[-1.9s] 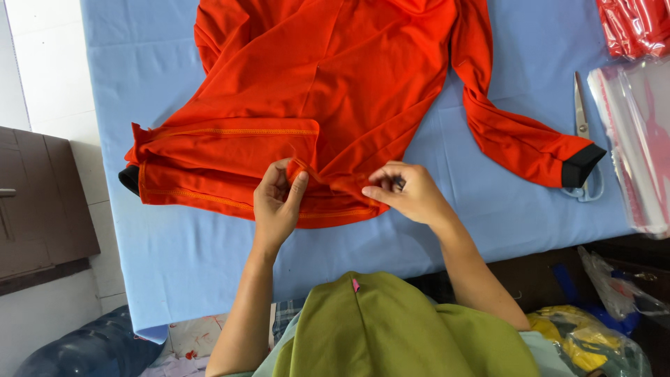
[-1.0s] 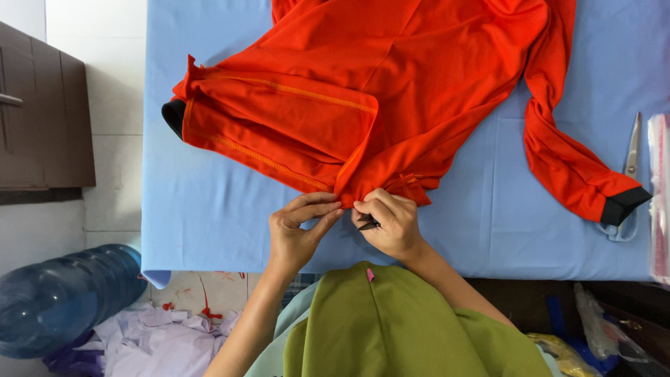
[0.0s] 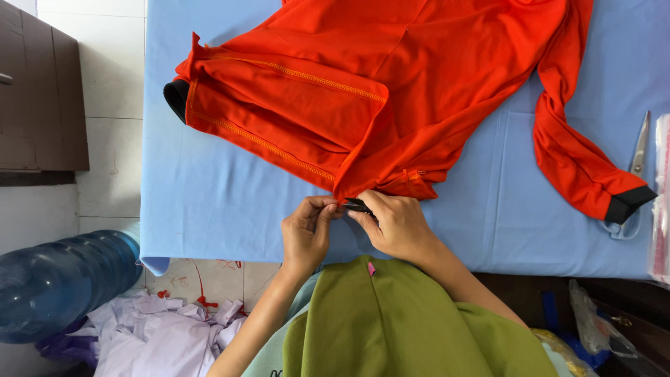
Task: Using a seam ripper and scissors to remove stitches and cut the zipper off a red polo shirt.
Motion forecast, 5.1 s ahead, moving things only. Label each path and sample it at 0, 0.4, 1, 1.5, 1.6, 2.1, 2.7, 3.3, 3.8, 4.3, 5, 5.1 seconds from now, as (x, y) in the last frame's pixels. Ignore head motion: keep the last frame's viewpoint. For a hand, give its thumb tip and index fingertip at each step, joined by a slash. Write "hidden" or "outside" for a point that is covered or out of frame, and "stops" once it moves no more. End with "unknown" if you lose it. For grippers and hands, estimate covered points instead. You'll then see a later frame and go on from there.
small dark thread snips: (357, 205) (349, 204) (345, 203) (398, 215) (416, 197) (398, 193) (391, 197) (402, 204) (387, 204) (383, 205) (437, 190) (435, 191)
left hand: (334, 204)/(337, 203) (331, 204)/(332, 203) (334, 206)/(334, 206) (166, 221)/(192, 220) (133, 229)/(134, 228) (368, 190)/(367, 187) (351, 191)/(352, 194) (288, 180)/(294, 191) (358, 188)/(354, 190) (336, 187)/(338, 196) (317, 187)/(321, 175) (373, 195)/(374, 173)
right hand: (350, 211)/(361, 211) (345, 208)/(355, 206) (348, 205)/(352, 202) (376, 219)/(383, 218) (392, 196)/(398, 202) (379, 191)/(378, 191) (379, 197)/(383, 201) (387, 206)/(388, 207) (375, 211)/(382, 202) (370, 212)/(377, 203) (414, 190)/(419, 182) (408, 191)/(413, 186)

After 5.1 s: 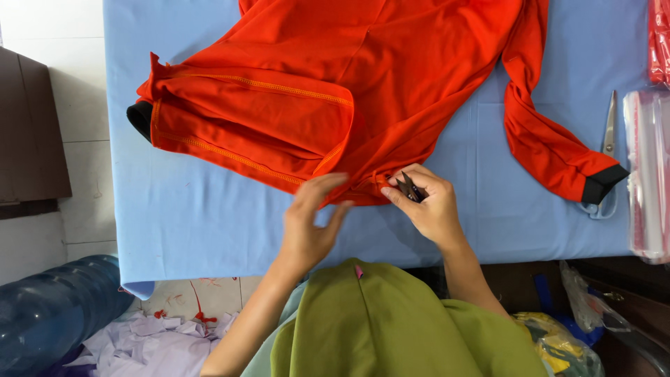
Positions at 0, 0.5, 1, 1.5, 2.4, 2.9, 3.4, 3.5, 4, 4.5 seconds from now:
small dark thread snips: (408, 188) (397, 194) (391, 196) (377, 200) (365, 196) (362, 194) (361, 196) (359, 193) stops
left hand: (345, 199)/(343, 177) (372, 193)/(371, 186) (360, 186)/(360, 186) (353, 189)/(357, 189) (350, 189)/(352, 189) (352, 192)/(354, 192) (338, 185)/(342, 184) stops
right hand: (383, 191)/(387, 186) (372, 191)/(372, 196) (369, 195)/(373, 194) (369, 208)/(376, 211) (360, 200)/(372, 200) (358, 197)/(369, 200) (357, 198)/(368, 203) (355, 197)/(367, 201) (352, 194)/(363, 198) (352, 190)/(361, 195)

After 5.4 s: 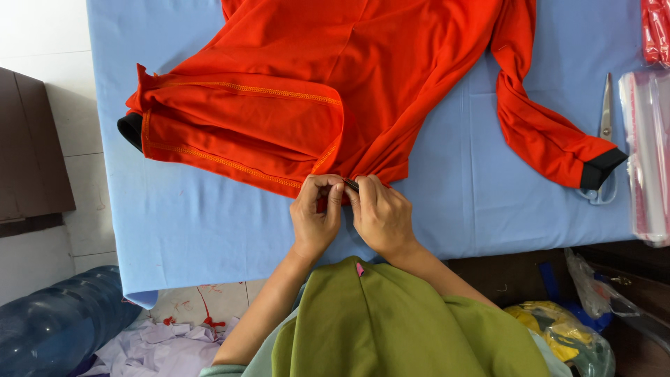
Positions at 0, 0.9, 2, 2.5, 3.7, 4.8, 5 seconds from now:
small dark thread snips: (352, 185) (350, 186) (472, 156) (485, 172) (452, 174) (441, 188) (436, 191)
left hand: (338, 181)/(338, 183) (339, 183)/(339, 188) (21, 338)/(36, 326) (377, 183)/(385, 163) (383, 178)/(389, 177) (412, 200)/(412, 194) (413, 199)/(416, 196)
right hand: (346, 186)/(357, 186) (347, 187)/(358, 192) (448, 151)/(452, 158) (461, 172)/(463, 173) (437, 168)/(434, 174) (420, 187)/(419, 194) (417, 189)/(416, 196)

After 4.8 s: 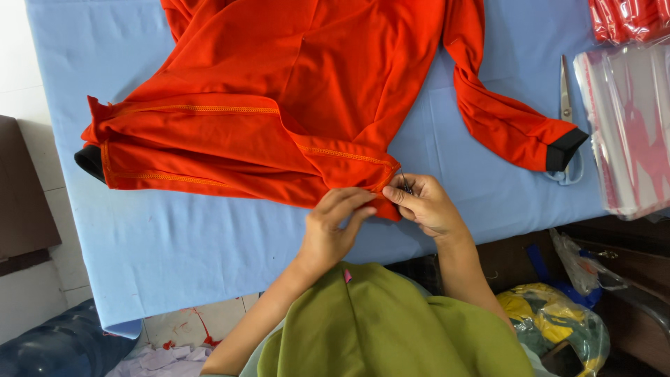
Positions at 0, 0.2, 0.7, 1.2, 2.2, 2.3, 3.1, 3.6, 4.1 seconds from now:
small dark thread snips: (406, 186) (403, 189) (413, 189) (382, 206) (386, 202) (385, 203) (378, 205) stops
left hand: (372, 203)/(371, 197) (374, 201)/(377, 199) (364, 197)/(365, 200) (368, 199)/(367, 204) (358, 191)/(360, 194) (355, 192)/(357, 196) (362, 204)/(363, 209) (361, 204)/(360, 209) (361, 208)/(360, 214)
right hand: (386, 187)/(387, 194) (384, 190)/(384, 197) (388, 187)/(394, 186) (379, 207)/(387, 214) (378, 206)/(388, 212) (377, 206)/(388, 212) (374, 205)/(385, 214) stops

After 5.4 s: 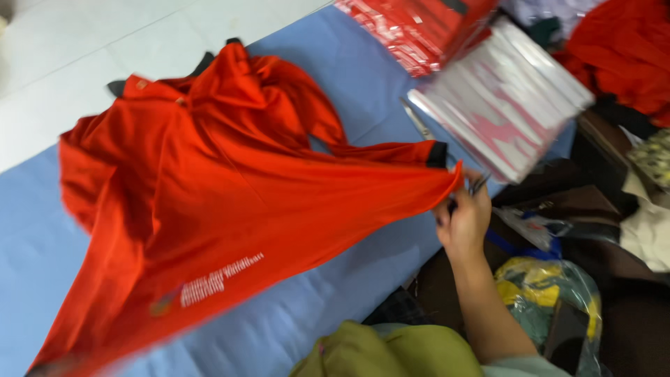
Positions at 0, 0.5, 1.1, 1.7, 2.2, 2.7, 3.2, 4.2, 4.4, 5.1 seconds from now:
red long-sleeved polo shirt: (220, 188) (248, 161) (248, 174) (233, 178) (233, 189) (235, 183) (237, 179) (237, 179) (237, 179) (239, 190)
small dark thread snips: (469, 192) (232, 18) (404, 105) (449, 140) (478, 162) stops
scissors with light blue handles: (429, 136) (429, 136) (429, 136) (429, 136) (444, 161) (486, 220) (468, 228) (381, 265) (359, 297) (360, 353)
left hand: (77, 198)/(96, 213) (316, 341)/(306, 348) (306, 335)/(305, 323) (295, 299)/(292, 275) (280, 292)/(291, 286) (307, 307)/(290, 273) (139, 244)/(114, 232) outside (274, 343)/(266, 321) (315, 326)/(301, 306)
right hand: (457, 175)/(450, 176) (225, 22)/(229, 41) (395, 110)/(393, 92) (458, 170)/(462, 160) (454, 186)/(465, 174) (511, 240)/(503, 232) (506, 273)/(486, 256) (409, 299)/(414, 281) (391, 327)/(396, 304) (397, 362)/(402, 350)

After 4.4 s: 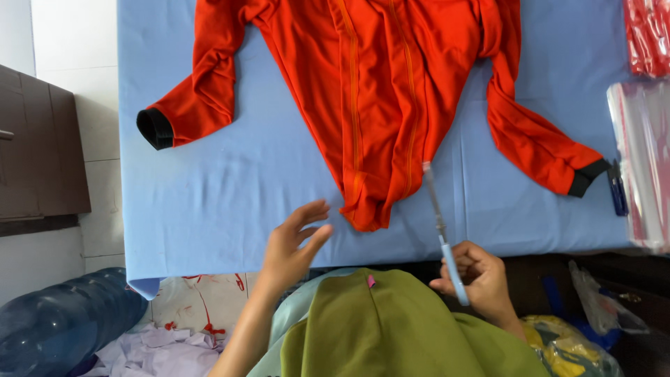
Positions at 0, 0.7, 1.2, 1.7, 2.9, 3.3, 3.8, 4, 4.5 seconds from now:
red long-sleeved polo shirt: (377, 63) (377, 67) (380, 79) (383, 84) (389, 89) (387, 85) (383, 80) stops
scissors with light blue handles: (443, 236) (411, 280) (429, 301) (445, 309) (441, 304) (439, 300) (435, 292) stops
left hand: (330, 229)/(327, 208) (370, 239)/(364, 215) (385, 265)/(373, 213) (390, 268)/(387, 237) (406, 268)/(411, 251) stops
right hand: (432, 285)/(449, 269) (420, 316)/(429, 310) (436, 335)/(453, 332) (448, 344)/(461, 339) (447, 330)/(454, 331) (447, 326)/(449, 326) (440, 318)/(444, 314) (437, 315)/(443, 312) (444, 318)/(444, 318)

